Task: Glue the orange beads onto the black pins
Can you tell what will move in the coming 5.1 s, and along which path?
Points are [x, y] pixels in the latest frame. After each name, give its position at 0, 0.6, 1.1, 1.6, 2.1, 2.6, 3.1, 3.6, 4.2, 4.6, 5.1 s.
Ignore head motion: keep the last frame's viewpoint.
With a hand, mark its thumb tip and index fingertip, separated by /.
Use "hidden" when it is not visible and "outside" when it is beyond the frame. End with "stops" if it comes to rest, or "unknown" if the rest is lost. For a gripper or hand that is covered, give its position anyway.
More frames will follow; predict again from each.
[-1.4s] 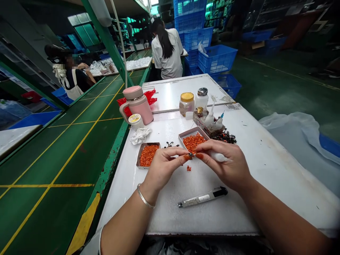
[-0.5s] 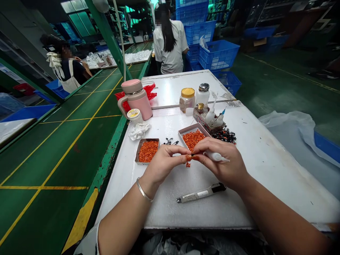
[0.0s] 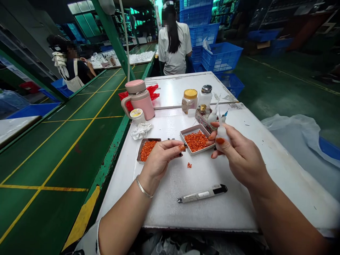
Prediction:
white squeeze glue bottle: [222, 135] [241, 142] [235, 143] [234, 144] [235, 145] [235, 145] [235, 146] [235, 146] [244, 136] [225, 145] [193, 165]
small black pin: [185, 147] [186, 146] [187, 147] [187, 147] [187, 147] [187, 147] [188, 147] [188, 147] [187, 146] [177, 139] [164, 132]
left hand: [186, 146]/[185, 145] [186, 148]/[186, 147] [188, 149]/[188, 148] [188, 149]/[188, 148] [188, 149]/[188, 148] [188, 149]/[188, 149] [188, 149]/[188, 148] [187, 149]/[188, 148] [187, 148]/[187, 147] [177, 140]/[176, 139] [164, 134]/[163, 132]
right hand: [217, 137]/[212, 123] [231, 143]/[236, 136] [228, 143]/[230, 138] [227, 144]/[229, 138] [225, 144]/[230, 138] [224, 144]/[229, 138] [225, 144]/[228, 139] [224, 144]/[228, 140] [240, 135]/[239, 132] [205, 150]/[212, 144] [195, 166]/[188, 166]

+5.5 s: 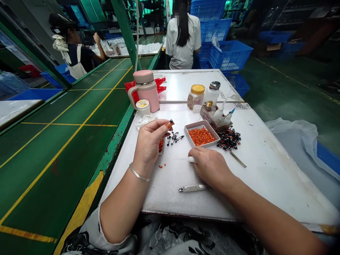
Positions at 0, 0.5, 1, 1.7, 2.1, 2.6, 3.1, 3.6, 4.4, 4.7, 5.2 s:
white squeeze glue bottle: [192, 159] [217, 144] [220, 143] [217, 144] [215, 144] [219, 142] [220, 150] [220, 149] [221, 150] stops
small black pin: [172, 122] [190, 137] [199, 145] [200, 147] [199, 147] [199, 146] stops
left hand: [172, 124]/[171, 122] [190, 139]/[190, 138] [196, 147]/[199, 148] [198, 149]/[200, 149] [198, 149]/[200, 150] [196, 146]/[197, 147] [196, 144]/[198, 145] [196, 145]/[198, 145] [197, 144]/[199, 144] [198, 144]/[199, 144] [200, 146]/[201, 146]
right hand: [197, 159]/[192, 159] [201, 148]/[203, 151] [204, 145]/[205, 148] [203, 148]/[204, 151] [202, 148]/[203, 151] [203, 141]/[204, 145] [204, 146]/[200, 144] [203, 144]/[201, 144] [202, 144]/[202, 142] [200, 145]/[201, 140] [201, 147]/[202, 145]

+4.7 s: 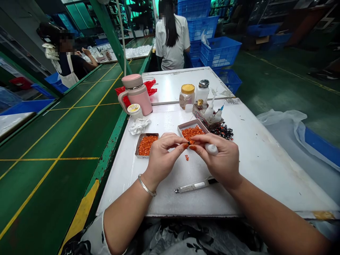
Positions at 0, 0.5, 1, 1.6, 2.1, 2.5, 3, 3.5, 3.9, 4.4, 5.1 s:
white squeeze glue bottle: [211, 149] [212, 149] [212, 149] [203, 147] [206, 150] [209, 148] [210, 146] [208, 150] [214, 135] [224, 135] [220, 137]
small black pin: [189, 143] [191, 145] [190, 145] [184, 142] [186, 145] [188, 147] [191, 147] [189, 147] [167, 132] [178, 139] [180, 140]
left hand: [189, 144]/[190, 144] [191, 146]/[192, 146] [192, 147]/[191, 147] [187, 142]/[187, 140] [190, 145]/[184, 144] [191, 149]/[193, 146] [191, 149]/[190, 148] [191, 149]/[190, 147] [171, 132]/[169, 134] [180, 141]/[179, 139] [181, 141]/[180, 141]
right hand: [191, 145]/[191, 140] [192, 146]/[192, 145] [192, 145]/[193, 146] [185, 148]/[184, 148] [191, 146]/[186, 143] [189, 148]/[186, 144] [192, 147]/[189, 138] [191, 148]/[190, 146] [209, 134]/[207, 115] [212, 138]/[218, 130] [213, 137]/[215, 133]

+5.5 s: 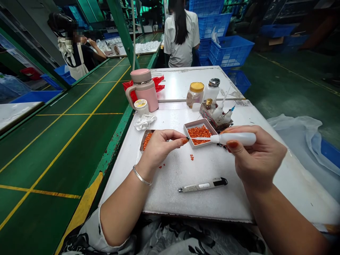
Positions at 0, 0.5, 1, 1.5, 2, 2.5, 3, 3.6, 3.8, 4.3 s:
white squeeze glue bottle: [233, 139] [233, 139] [233, 139] [233, 139] [239, 136] [233, 129] [169, 164] [167, 162] [190, 143] [210, 137]
small black pin: [188, 139] [187, 139] [188, 139] [187, 139] [187, 139] [174, 128] [128, 108] [131, 108] [157, 119] [191, 143]
left hand: [189, 140]/[188, 141] [189, 141]/[187, 141] [189, 140]/[188, 141] [189, 140]/[188, 140] [190, 141]/[188, 140] [176, 129]/[174, 129] [130, 110]/[129, 110] [134, 111]/[134, 111] [158, 122]/[158, 121] [191, 143]/[190, 145]
right hand: [224, 138]/[227, 134] [225, 138]/[227, 134] [224, 138]/[227, 134] [225, 139]/[228, 134] [234, 135]/[231, 132] [218, 137]/[233, 127] [169, 165]/[166, 166] [170, 163]/[169, 164] [175, 149]/[179, 152] [193, 140]/[196, 144]

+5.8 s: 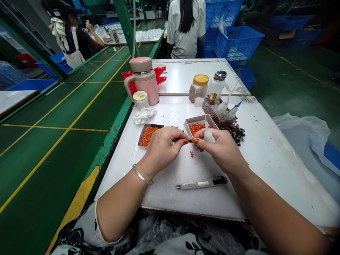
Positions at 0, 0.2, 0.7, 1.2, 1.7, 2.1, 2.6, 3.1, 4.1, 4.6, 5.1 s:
white squeeze glue bottle: [209, 136] [208, 136] [208, 137] [212, 136] [212, 137] [212, 144] [210, 147] [215, 144] [216, 144] [214, 143] [216, 141]
left hand: [187, 140]/[188, 144] [187, 140]/[188, 144] [187, 140]/[190, 142] [188, 137]/[190, 139] [188, 137]/[190, 139] [190, 138]/[190, 140] [191, 140]/[190, 141] [194, 139]/[192, 141] [192, 138]/[192, 139] [193, 138]/[193, 139] [195, 140]/[193, 139]
right hand: [192, 139]/[194, 143] [191, 139]/[194, 143] [192, 141]/[194, 143] [193, 138]/[192, 139] [192, 139]/[191, 139] [194, 139]/[192, 137] [195, 141]/[190, 140] [195, 139]/[194, 139] [195, 139]/[193, 140] [195, 138]/[192, 135] [194, 138]/[195, 138]

